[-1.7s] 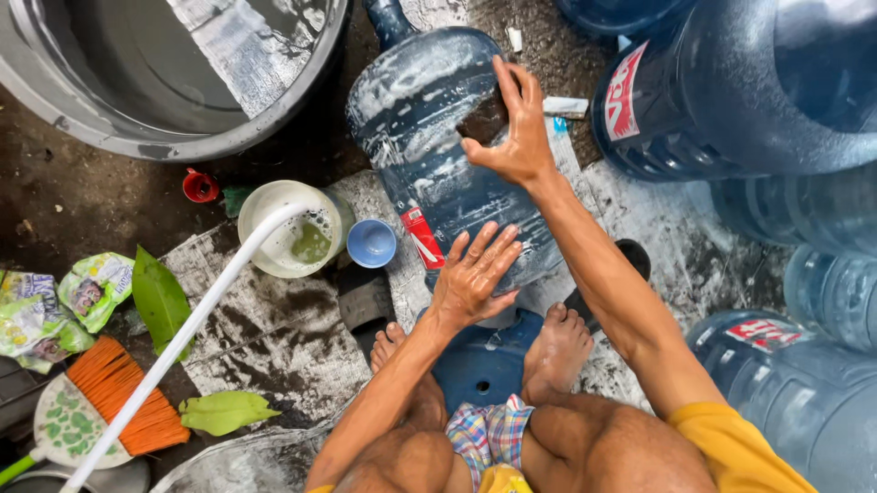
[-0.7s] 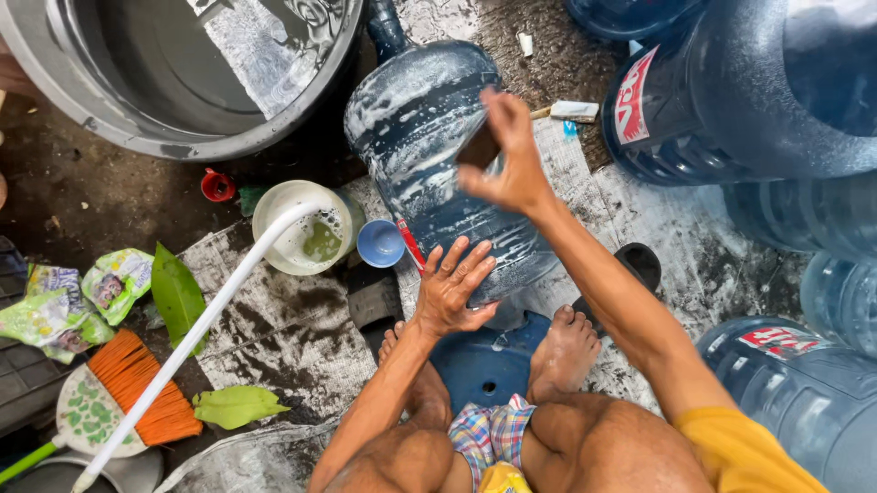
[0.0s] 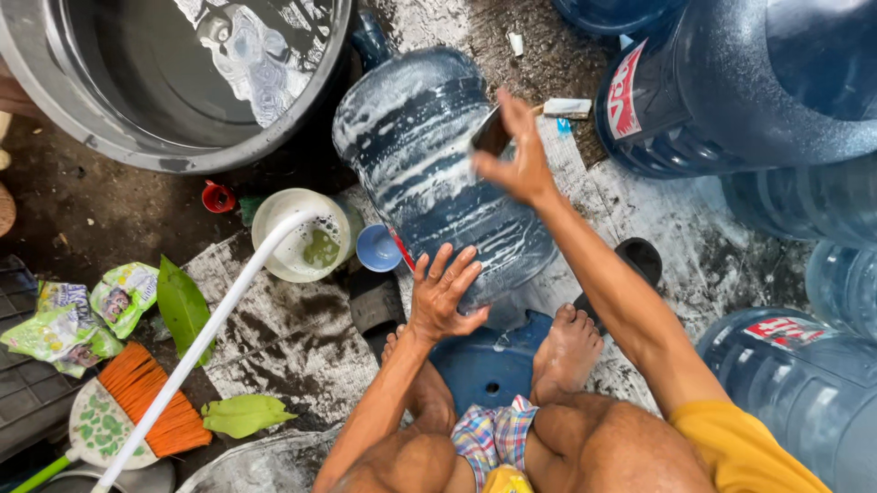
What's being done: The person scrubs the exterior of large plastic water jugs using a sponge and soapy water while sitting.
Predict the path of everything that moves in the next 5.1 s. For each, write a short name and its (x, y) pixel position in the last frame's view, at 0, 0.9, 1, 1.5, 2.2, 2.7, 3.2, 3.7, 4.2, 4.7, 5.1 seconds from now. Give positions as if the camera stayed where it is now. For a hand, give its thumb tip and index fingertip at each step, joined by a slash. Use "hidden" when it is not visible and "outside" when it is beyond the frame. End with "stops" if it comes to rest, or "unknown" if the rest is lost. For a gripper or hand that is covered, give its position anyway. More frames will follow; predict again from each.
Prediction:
soapy blue water jug with red label: (444, 175) (443, 179) (439, 177) (441, 174) (437, 172) (450, 171) (459, 165) (453, 161) (458, 157) stops
dark brown scrub brush: (492, 133) (520, 171) (527, 156) (544, 184) (514, 231) (549, 229) (577, 248) (572, 252) (581, 224) (581, 235) (559, 264)
left hand: (490, 303)/(481, 264) (480, 308)/(463, 263) (480, 308)/(460, 259) (479, 303)/(463, 257) (489, 300)/(470, 253) (466, 262)/(425, 224) (521, 288)/(503, 234) (520, 285)/(500, 231) (525, 286)/(507, 232) (527, 285)/(510, 232) (524, 285)/(512, 227)
right hand: (466, 167)/(496, 87) (505, 189)/(525, 136) (520, 146)/(525, 136) (530, 185)/(553, 155) (492, 267)/(525, 182) (528, 257)/(563, 190) (572, 261)/(596, 220) (576, 262)/(594, 232) (582, 224)/(603, 199) (567, 242)/(599, 203) (530, 287)/(577, 227)

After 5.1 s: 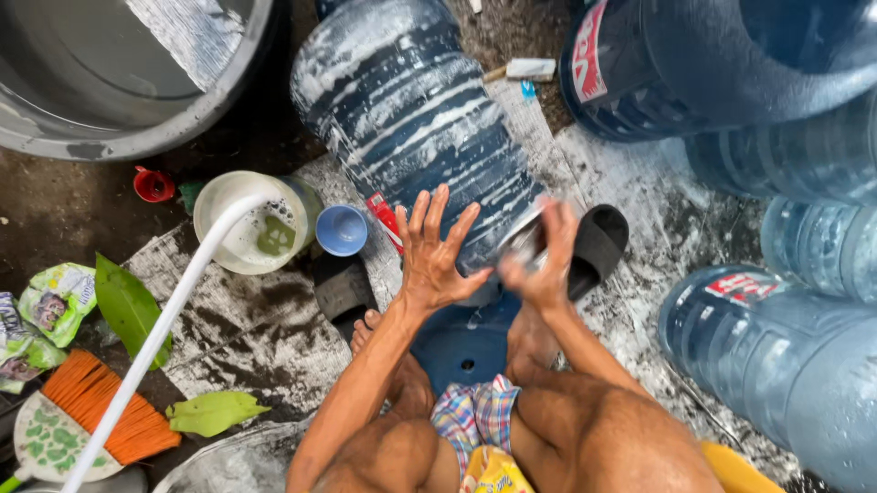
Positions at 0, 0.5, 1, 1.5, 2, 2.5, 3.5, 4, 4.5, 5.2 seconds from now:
soapy blue water jug with red label: (412, 130) (412, 125) (425, 124) (426, 122) (423, 128) (412, 133) (399, 140) (426, 113) (421, 111) (421, 122)
dark brown scrub brush: (526, 242) (543, 208) (557, 226) (539, 233) (541, 230) (545, 189) (509, 173) (505, 151) (497, 155) (456, 125)
left hand: (492, 265)/(476, 207) (492, 268)/(454, 194) (502, 268)/(468, 193) (495, 263)/(464, 194) (490, 266)/(456, 201) (472, 275)/(436, 216) (463, 277)/(423, 222) (513, 244)/(483, 169) (504, 253)/(437, 184) (493, 258)/(422, 207)
right hand: (497, 268)/(543, 202) (517, 223)/(565, 171) (544, 235)/(571, 205) (512, 243)/(563, 202) (519, 262)/(553, 193) (538, 199)/(548, 162) (487, 183)/(521, 128) (476, 193)/(505, 103) (467, 183)/(504, 106) (431, 152)/(460, 71)

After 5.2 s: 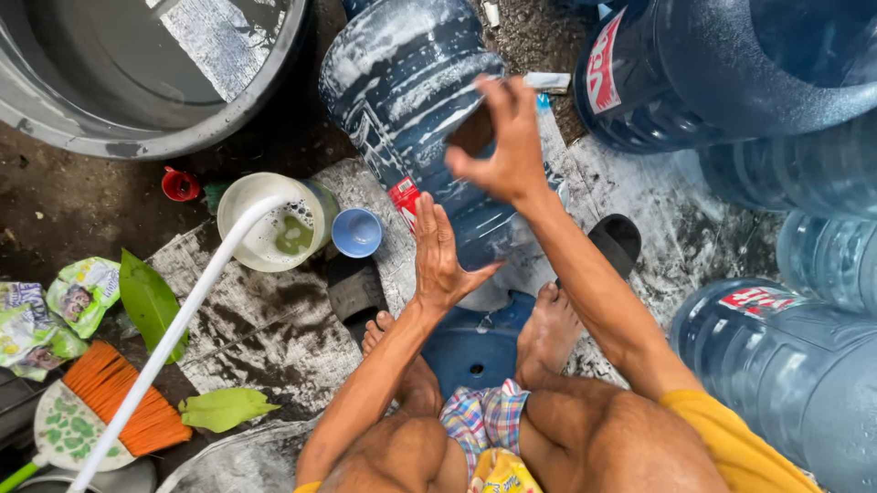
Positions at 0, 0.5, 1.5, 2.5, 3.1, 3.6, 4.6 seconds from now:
dark brown scrub brush: (473, 129) (464, 117) (480, 104) (461, 195) (457, 183) (491, 184) (540, 168)
left hand: (504, 260)/(437, 208) (495, 258)/(449, 215) (485, 263)/(464, 227) (476, 266)/(447, 232) (485, 263)/(452, 237) (482, 263)/(453, 234) (471, 266)/(436, 241)
right hand: (448, 155)/(478, 78) (438, 129)/(486, 61) (458, 121)/(487, 54) (439, 226)/(442, 149) (437, 213)/(450, 139) (462, 217)/(483, 148) (516, 177)/(548, 138)

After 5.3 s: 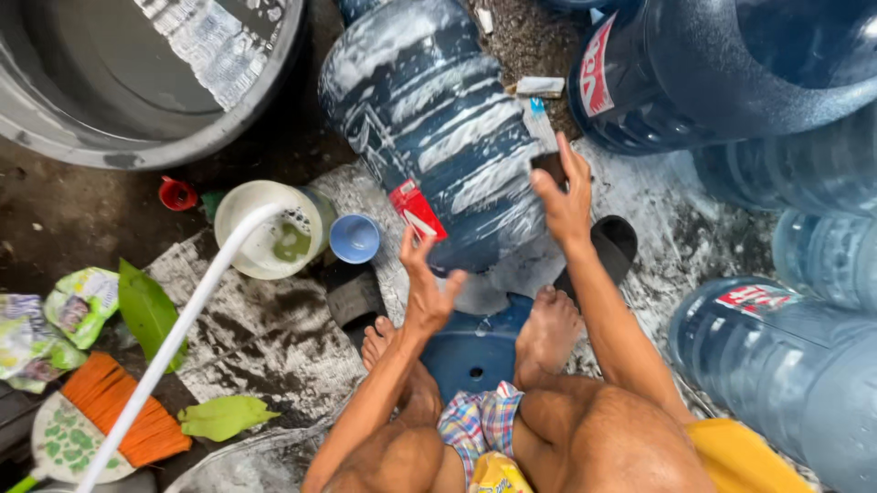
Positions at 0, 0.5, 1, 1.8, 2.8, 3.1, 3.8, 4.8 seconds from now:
soapy blue water jug with red label: (436, 130) (440, 134) (446, 118) (446, 114) (453, 123) (449, 124) (458, 118) (460, 125)
dark brown scrub brush: (548, 170) (562, 159) (569, 165) (506, 196) (459, 156) (440, 173) (438, 93) (458, 78)
left hand: (463, 273)/(431, 236) (454, 237)/(410, 225) (497, 272)/(429, 221) (496, 271)/(430, 220) (488, 271)/(437, 226) (482, 272)/(434, 225) (483, 273)/(440, 222) (477, 283)/(444, 224)
right hand: (532, 179)/(561, 137) (572, 145)/(545, 145) (552, 176)/(578, 142) (481, 235)/(497, 155) (439, 179)/(446, 116) (427, 216)/(415, 138) (418, 117)/(435, 43) (437, 96)/(461, 24)

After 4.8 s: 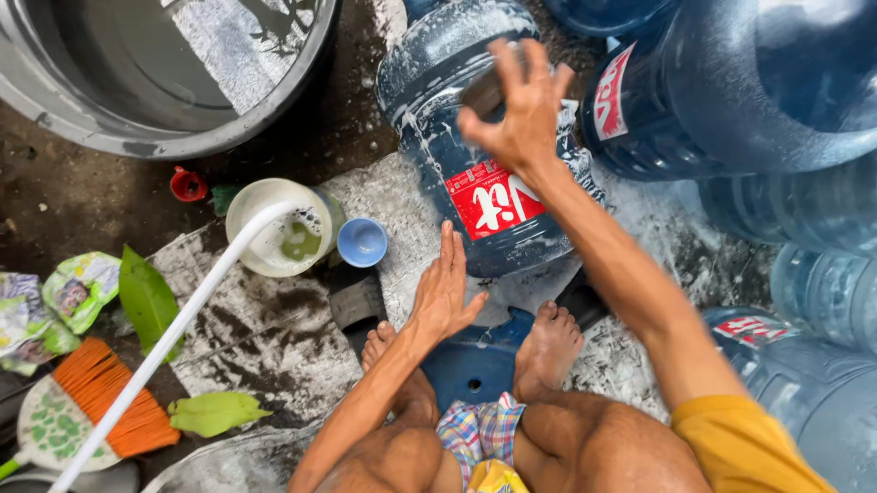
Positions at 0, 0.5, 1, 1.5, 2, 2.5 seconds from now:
soapy blue water jug with red label: (488, 140) (493, 144) (493, 144) (493, 144) (517, 140) (515, 125)
dark brown scrub brush: (484, 93) (478, 83) (496, 76) (486, 193) (518, 166) (514, 96)
left hand: (484, 295)/(456, 234) (465, 284)/(440, 240) (460, 267)/(449, 238) (413, 160)/(393, 136) (421, 24)/(404, 37) outside/(431, 13)
right hand: (462, 110)/(491, 42) (450, 103)/(492, 38) (471, 92)/(512, 37) (473, 237)/(468, 163) (500, 205)/(503, 131) (491, 123)/(522, 52)

